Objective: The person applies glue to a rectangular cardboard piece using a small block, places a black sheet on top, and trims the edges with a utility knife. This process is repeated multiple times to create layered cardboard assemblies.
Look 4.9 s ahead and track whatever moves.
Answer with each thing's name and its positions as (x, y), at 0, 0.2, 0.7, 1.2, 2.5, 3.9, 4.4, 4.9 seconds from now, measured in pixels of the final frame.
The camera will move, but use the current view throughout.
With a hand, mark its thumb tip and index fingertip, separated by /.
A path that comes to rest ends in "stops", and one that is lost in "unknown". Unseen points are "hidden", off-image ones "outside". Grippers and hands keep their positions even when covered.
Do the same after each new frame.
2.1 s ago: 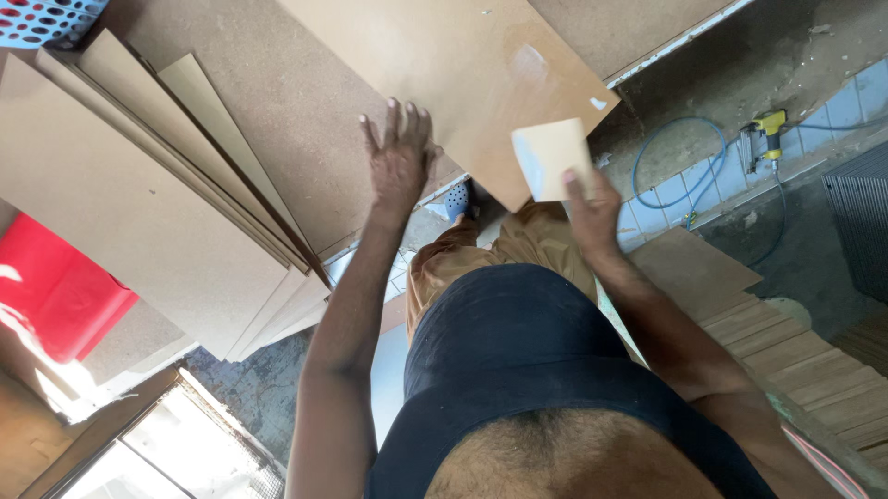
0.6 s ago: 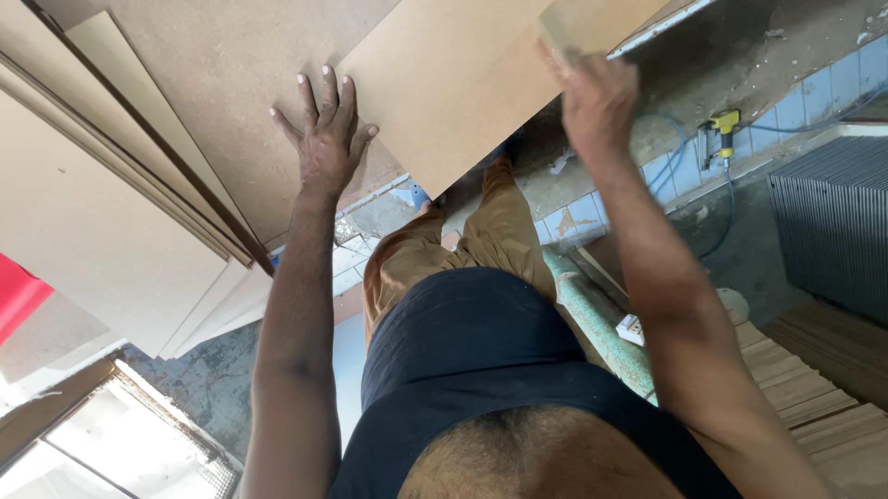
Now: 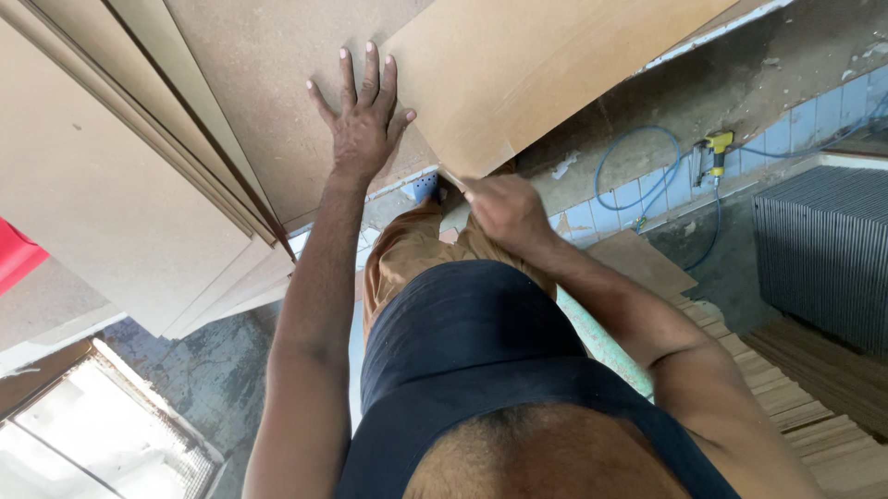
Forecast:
rectangular brown cardboard panel: (534, 62) (537, 65) (559, 55) (548, 69) (485, 95) (487, 95) (495, 78) (452, 68)
small tan glue spreader block: (455, 180) (654, 12) (478, 110) outside (596, 128) (449, 216) (634, 134) (579, 39)
left hand: (417, 114)/(392, 60) (415, 120)/(393, 66) (421, 119)/(399, 65) (417, 128)/(397, 76) (428, 160)/(416, 170) (420, 125)/(426, 95) (429, 157)/(379, 104) (385, 177)/(335, 147)
right hand: (482, 188)/(480, 177) (656, 12)/(658, 6) (513, 127)/(515, 122) (590, 18)/(590, 1) (600, 154)/(595, 140) (474, 228)/(472, 217) (646, 152)/(641, 141) (601, 74)/(600, 54)

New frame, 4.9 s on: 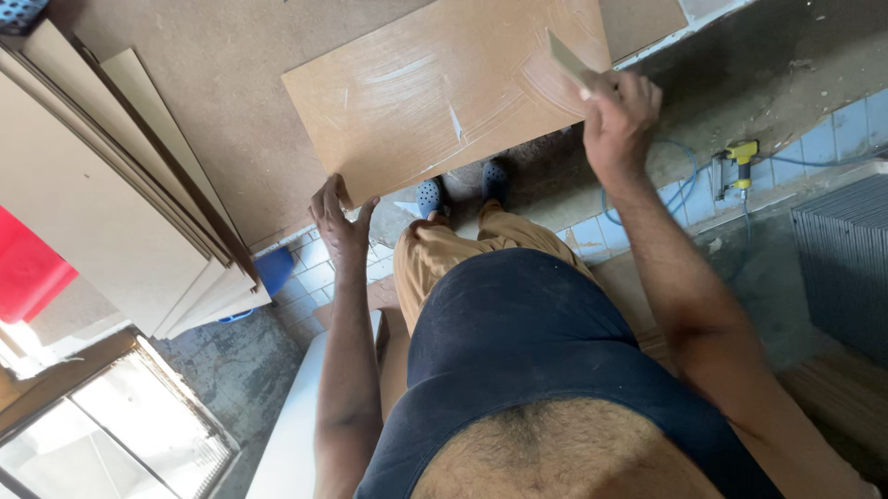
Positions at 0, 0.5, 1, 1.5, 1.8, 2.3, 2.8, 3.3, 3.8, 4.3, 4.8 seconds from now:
rectangular brown cardboard panel: (451, 94) (462, 99) (477, 95) (475, 102) (473, 100) (474, 101) (400, 95) (398, 53) stops
small tan glue spreader block: (572, 64) (595, 93) (455, 223) (492, 194) (482, 171) (553, 150) (628, 38) outside stops
left hand: (381, 200)/(331, 173) (390, 218)/(345, 195) (395, 229)/(346, 206) (393, 231)/(347, 209) (394, 231)/(347, 207) (394, 233)/(346, 210) (322, 202)/(273, 187) outside unknown
right hand: (588, 100)/(586, 80) (581, 156)/(581, 142) (477, 233)/(475, 226) (517, 199)/(518, 194) (509, 170)/(511, 166) (582, 177)/(585, 175) (652, 66)/(642, 57) (627, 59)/(625, 58) (583, 136)/(587, 132) outside outside

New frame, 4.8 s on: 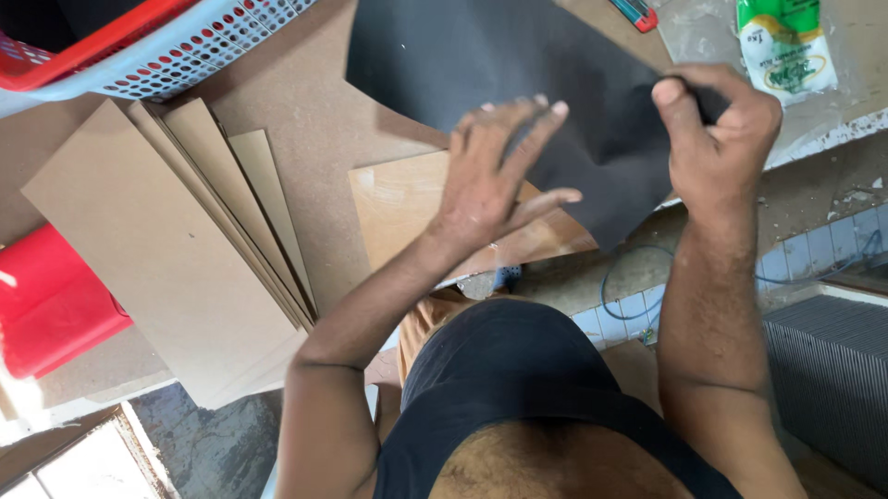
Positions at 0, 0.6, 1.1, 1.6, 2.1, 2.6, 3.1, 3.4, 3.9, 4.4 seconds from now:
black sheet: (534, 97) (594, 345) (529, 336) (516, 316) (533, 308) (526, 297) (497, 250) (487, 229) (488, 225) (493, 220)
left hand: (576, 202)/(555, 112) (445, 314)/(436, 302) (406, 316)/(395, 316) (377, 309)/(375, 303) (406, 305)/(406, 300) (399, 298)/(401, 295) (369, 226)/(366, 224) (359, 203)/(356, 201) (359, 196)/(355, 196) (361, 194)/(359, 197)
right hand: (660, 78)/(665, 74) (738, 265)/(739, 260) (621, 256)/(627, 254) (634, 257)/(625, 257) (637, 237)/(637, 233) (652, 245)/(644, 242) (614, 181)/(614, 181) (603, 156)/(607, 155) (598, 142)/(606, 145) (602, 141)/(610, 144)

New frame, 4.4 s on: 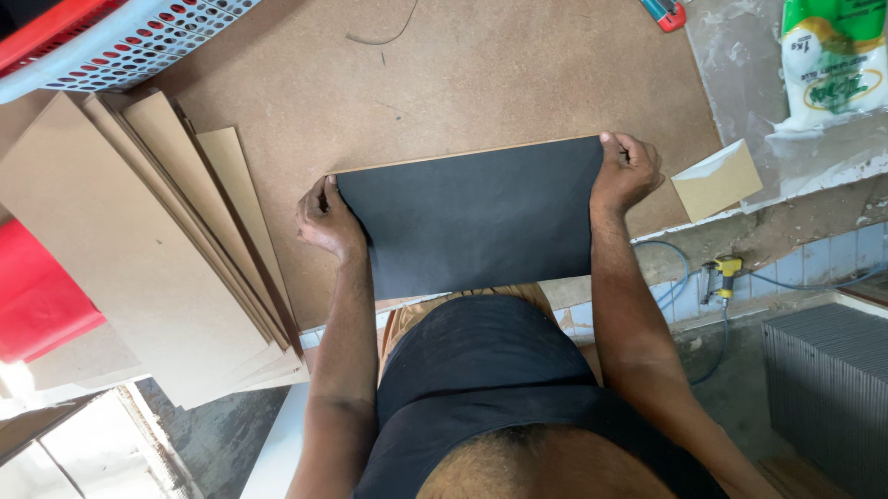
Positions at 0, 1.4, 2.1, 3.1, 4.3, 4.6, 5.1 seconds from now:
black sheet: (475, 219) (480, 215) (479, 217) (487, 222) (496, 224) (488, 228) (480, 220)
left hand: (331, 182)/(329, 184) (334, 179)/(335, 187) (509, 234)/(486, 179) (411, 217)/(363, 171) (507, 277)/(470, 221) (397, 279)/(344, 246) (409, 219)/(365, 177)
right hand: (604, 138)/(613, 142) (611, 134)/(621, 141) (616, 136)/(628, 140) (540, 178)/(599, 132) (548, 240)/(610, 200) (548, 239)/(610, 200) (476, 217)/(505, 152)

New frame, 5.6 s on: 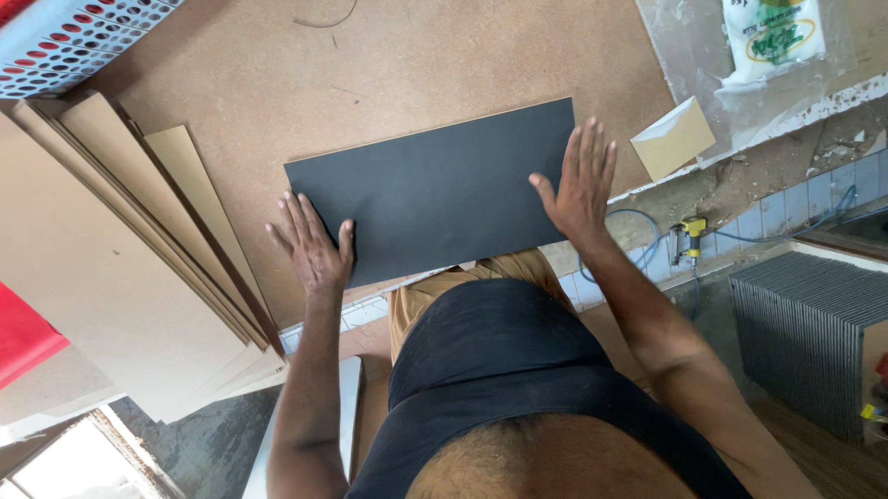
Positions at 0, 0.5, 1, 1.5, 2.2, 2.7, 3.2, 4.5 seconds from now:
rectangular brown cardboard panel: hidden (443, 203) (308, 172) (384, 170) (365, 178) (365, 177) (371, 177) (349, 231)
black sheet: (437, 191) (443, 203) (308, 172) hidden hidden hidden hidden hidden
teal and red utility knife: outside outside outside (584, 3) (486, 53) (479, 67) (506, 105) (676, 190)
left hand: (349, 221)/(298, 199) (324, 265)/(310, 266) (372, 286)/(354, 277) (477, 234)/(450, 200) (476, 168)/(439, 74) (476, 165)/(442, 72) (482, 167)/(450, 73) (320, 276)/(297, 275)
right hand: (532, 178)/(580, 132) (568, 189)/(588, 163) (546, 37)/(561, 0) (587, 11)/(576, 13) (481, 70)/(494, 49) (473, 78)/(475, 41) (503, 115)/(497, 82) (652, 198)/(651, 158)

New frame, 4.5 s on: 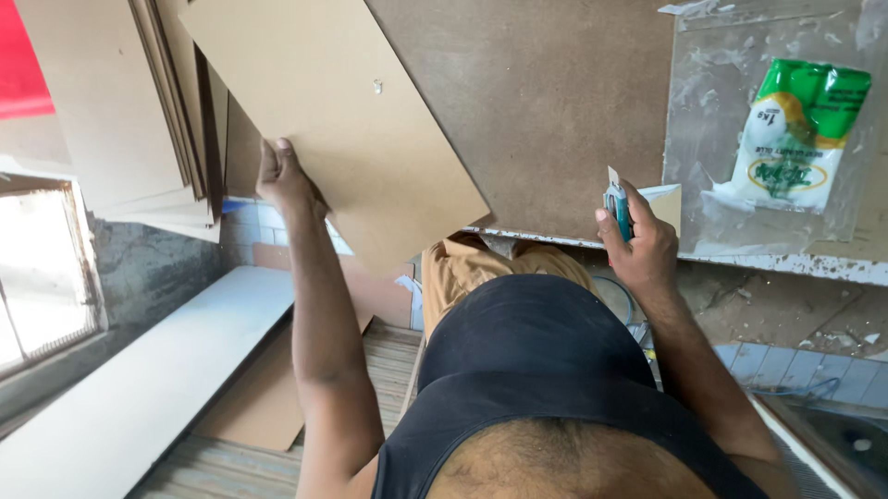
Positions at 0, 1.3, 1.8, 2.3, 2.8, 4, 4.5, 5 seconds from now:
rectangular brown cardboard panel: (333, 118) (334, 133) (349, 133) (361, 139) (316, 165) outside outside outside
teal and red utility knife: (619, 208) (358, 27) (427, 96) (533, 215) (539, 138) (600, 81) (638, 55) (659, 61)
left hand: (284, 136)/(267, 130) (350, 128)/(315, 47) (359, 105)/(319, 44) (367, 100)/(318, 66) (312, 225)/(314, 212) (311, 34)/(310, 3) outside outside
right hand: (599, 210)/(617, 176) (327, 20)/(323, 6) (397, 83)/(376, 54) (512, 211)/(497, 184) (515, 163)/(525, 127) outside outside outside

